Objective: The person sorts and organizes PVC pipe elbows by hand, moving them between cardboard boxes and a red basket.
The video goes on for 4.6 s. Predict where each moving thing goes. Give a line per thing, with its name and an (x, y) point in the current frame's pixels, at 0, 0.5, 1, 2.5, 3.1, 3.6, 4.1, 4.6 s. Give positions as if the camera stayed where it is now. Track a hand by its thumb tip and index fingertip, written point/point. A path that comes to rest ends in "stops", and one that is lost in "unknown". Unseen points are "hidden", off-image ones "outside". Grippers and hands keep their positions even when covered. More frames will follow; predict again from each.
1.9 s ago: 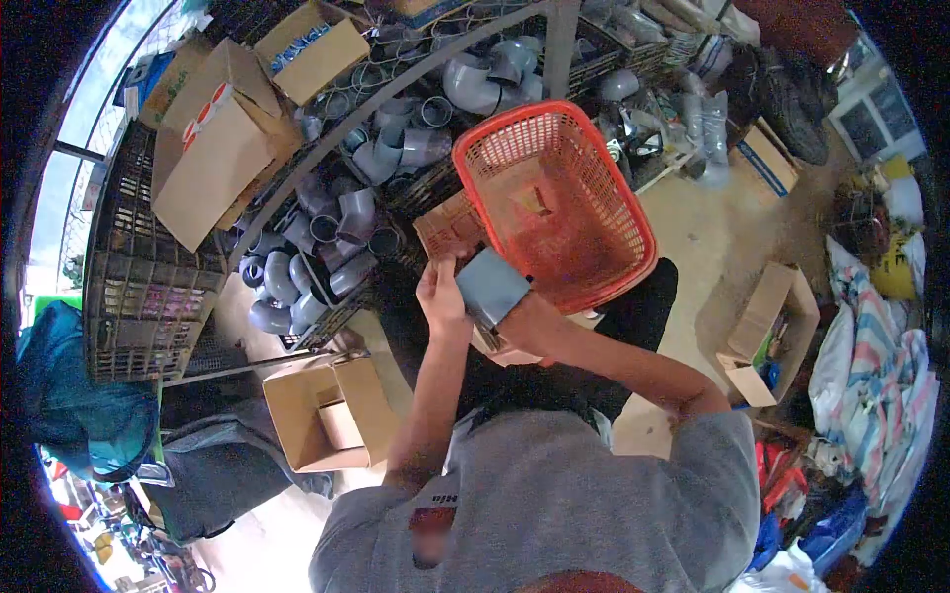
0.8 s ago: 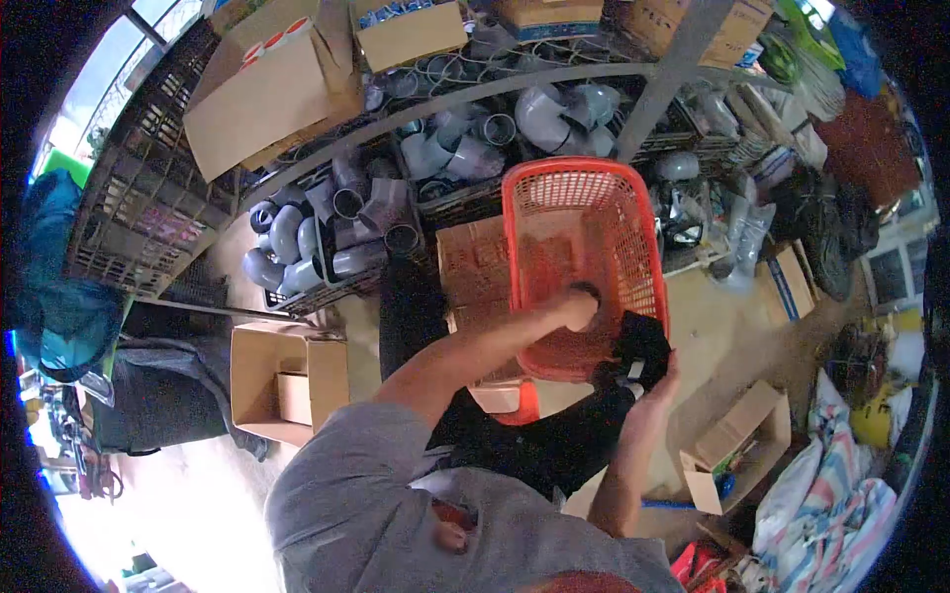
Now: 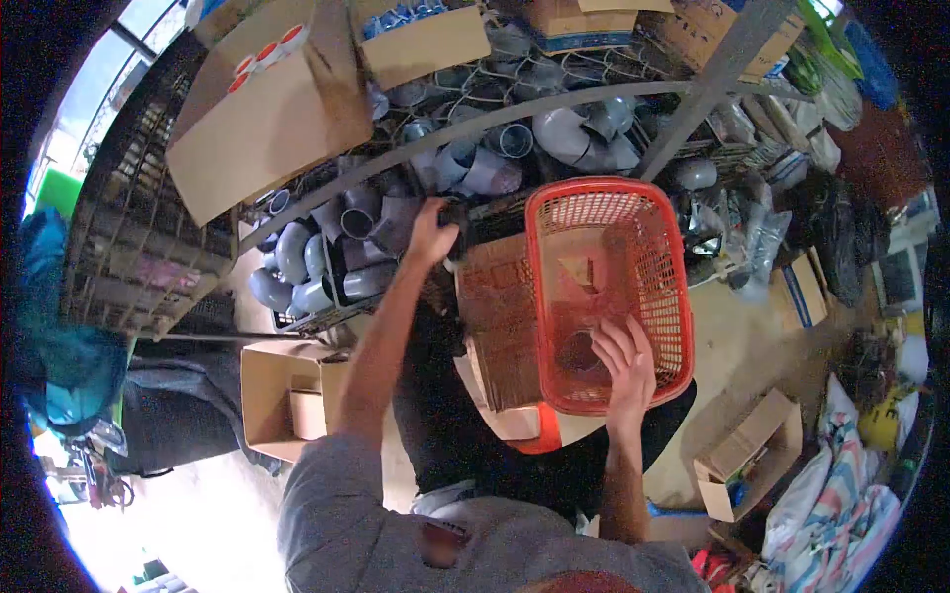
short blue-grey PVC coupling: (453, 162) (470, 207) (495, 274) (599, 400) (631, 417) (623, 401) (613, 415) (603, 425)
black cloth with white stripe: (454, 237) (463, 185) (435, 255) (536, 415) (607, 385) (604, 389) (600, 416) (603, 406)
left hand: (453, 222)/(446, 203) (454, 186)/(464, 163) (439, 243)/(456, 227) (542, 342)/(577, 332) (625, 379)/(644, 347) (611, 394)/(628, 346) (610, 401)/(627, 371) (608, 421)/(647, 396)
right hand: (650, 355)/(634, 317) (645, 366)/(628, 348) (587, 326)/(578, 301) (578, 426)/(640, 360) (595, 425)/(648, 374) (588, 408)/(649, 351) (589, 399)/(608, 367) (591, 408)/(626, 366)

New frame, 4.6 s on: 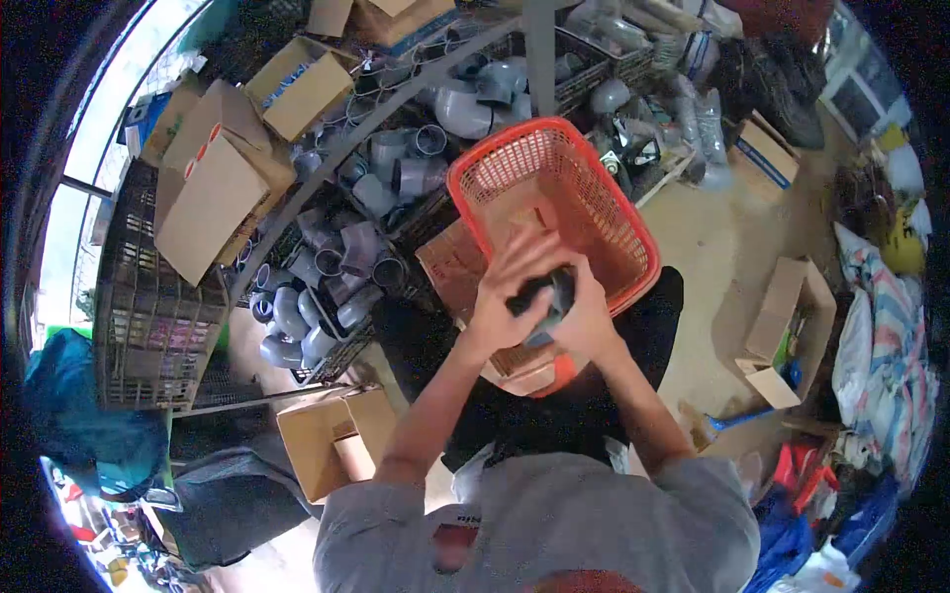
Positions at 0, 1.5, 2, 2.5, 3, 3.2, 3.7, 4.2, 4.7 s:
short blue-grey PVC coupling: (548, 308) (535, 277) (561, 289) (549, 262) (511, 258) (548, 272) (529, 281) (523, 288) (518, 296)
black cloth with white stripe: (540, 292) (500, 326) (515, 304) (540, 317) (515, 314) (537, 330) (522, 337) (519, 344) (521, 353)
left hand: (556, 306)/(575, 265) (516, 324)/(501, 315) (558, 337)/(544, 299) (559, 324)/(548, 287) (549, 306)/(535, 264) (566, 341)/(557, 285) (547, 347)/(520, 273) (528, 327)/(529, 293) (526, 348)/(513, 294)
right hand: (540, 304)/(559, 257) (560, 262)/(538, 264) (584, 260)/(548, 261) (601, 264)/(561, 247) (560, 270)/(572, 224) (569, 294)/(566, 213) (540, 286)/(555, 223) (557, 296)/(564, 226) (558, 281)/(559, 233)

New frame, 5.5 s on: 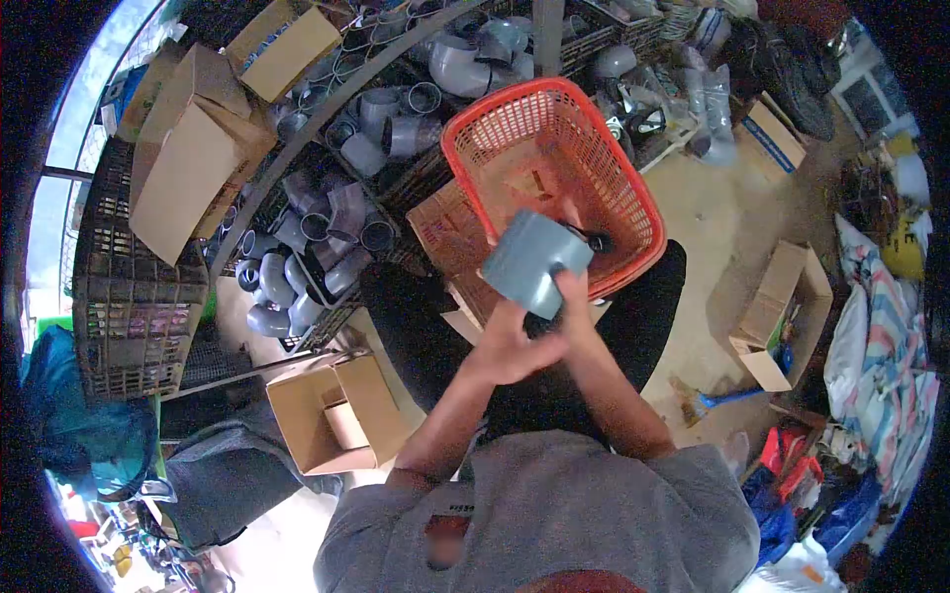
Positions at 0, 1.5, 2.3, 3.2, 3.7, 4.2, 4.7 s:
short blue-grey PVC coupling: (536, 262) (587, 225) (564, 271) (559, 265) (551, 268) (561, 269) (585, 269)
black cloth with white stripe: (540, 322) (487, 291) (522, 241) (515, 230) (509, 218) (524, 231) (557, 244)
left hand: (558, 335)/(540, 271) (482, 289)/(476, 261) (530, 246)/(543, 206) (520, 246)/(540, 204) (507, 241)/(517, 196) (536, 242)/(551, 207) (556, 247)/(568, 209)
right hand: (556, 271)/(564, 210) (624, 213)/(612, 187) (631, 237)/(580, 208) (592, 272)/(564, 224) (572, 268)/(556, 207) (577, 275)/(566, 217) (616, 249)/(577, 217)

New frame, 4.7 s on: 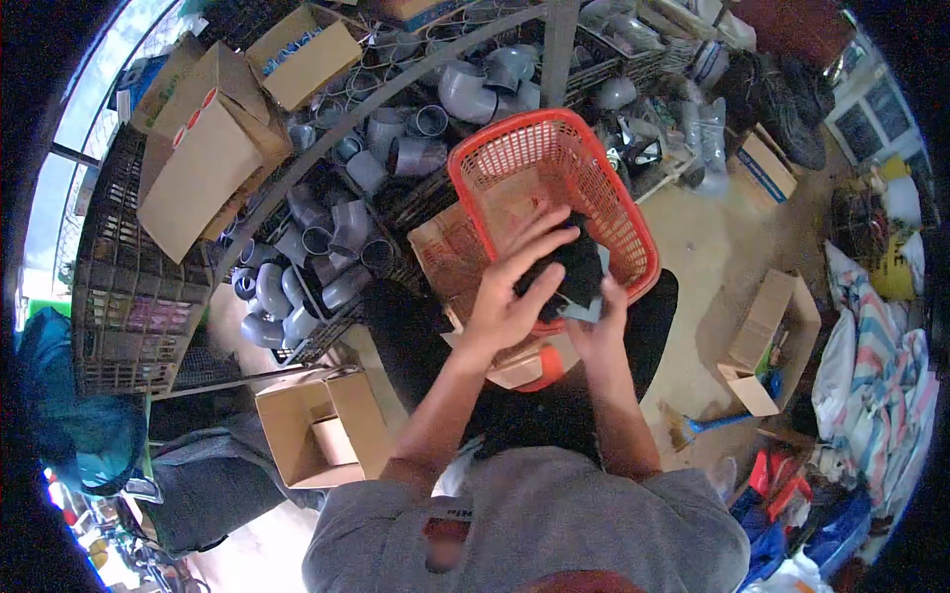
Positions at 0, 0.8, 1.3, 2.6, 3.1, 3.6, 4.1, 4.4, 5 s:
short blue-grey PVC coupling: (585, 294) (574, 248) (578, 268) (584, 262) (584, 262) (584, 262) (584, 262) hidden hidden
large grey PVC coupling: (419, 157) (419, 157) (419, 157) (402, 152) (495, 192) (502, 262) (503, 254) (546, 271) (541, 338)
black cloth with white stripe: (564, 268) (498, 327) (489, 327) (612, 233) (493, 238) (561, 231) (556, 265) (581, 297) (546, 253)
left hand: (563, 271)/(576, 236) (480, 304)/(495, 296) (473, 307)/(482, 302) (401, 163)/(399, 164) (462, 261)/(481, 227) (465, 275)/(507, 236) (463, 273)/(497, 237) (457, 282)/(503, 239) (473, 262)/(490, 266)
right hand: (616, 275)/(580, 245) (582, 235)/(609, 219) (568, 260)/(568, 225) (667, 251)/(653, 245) (498, 273)/(478, 242) (547, 257)/(537, 209) (547, 264)/(542, 226) (602, 225)/(560, 205) (591, 268)/(554, 252)

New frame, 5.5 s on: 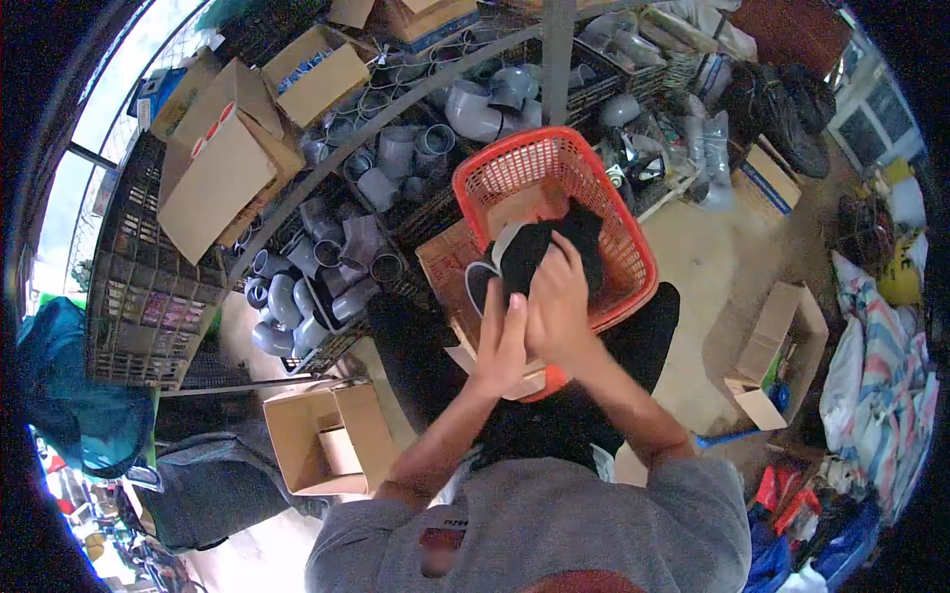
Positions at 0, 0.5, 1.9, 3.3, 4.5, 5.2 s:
large grey PVC coupling: (497, 279) (513, 248) (510, 268) (512, 277) (558, 297) (542, 252)
black cloth with white stripe: (546, 252) (572, 247) (577, 269) (578, 264) (514, 244) (514, 284)
left hand: (500, 291)/(513, 268) (495, 283)/(506, 260) (506, 318)/(499, 286) (466, 268)/(467, 243) (496, 292)/(497, 270) (486, 296)/(483, 272)
right hand: (522, 291)/(524, 276) (592, 224)/(562, 210) (583, 249)/(554, 232) (566, 253)/(563, 255) (560, 209)/(566, 170) (586, 267)/(567, 219)

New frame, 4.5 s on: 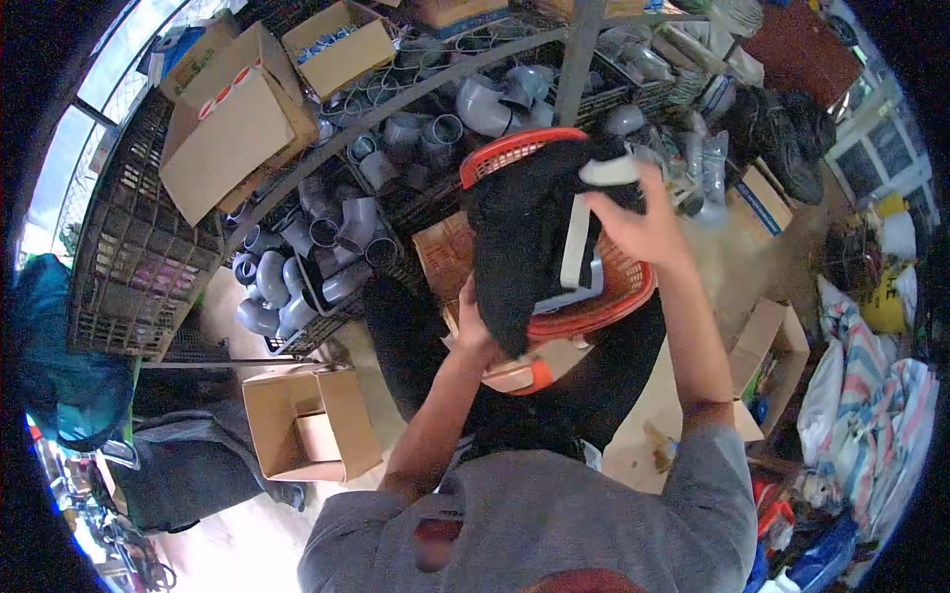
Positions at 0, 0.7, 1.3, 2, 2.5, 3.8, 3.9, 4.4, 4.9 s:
large grey PVC coupling: (564, 289) (551, 246) (537, 259) (616, 271) (561, 265) (581, 309) (587, 303) (577, 200) (583, 237)
black cloth with white stripe: (537, 230) (520, 274) (513, 351) (509, 355) (475, 230) (563, 254) (564, 273) (596, 252) (529, 248)
left hand: (505, 280)/(506, 258) (493, 283)/(490, 261) (485, 257)/(505, 262) (511, 337)/(518, 317) (480, 274)/(479, 245) (536, 265)/(554, 241) (550, 296)/(557, 263) (573, 301)/(589, 260) (524, 270)/(536, 252)
right hand: (584, 202)/(592, 166) (602, 259)/(589, 211) (559, 275)/(549, 263) (625, 291)/(615, 280) (605, 272)/(605, 239) (616, 270)/(626, 237) (611, 269)/(621, 235) (610, 260)/(604, 240) (585, 289)/(596, 272)

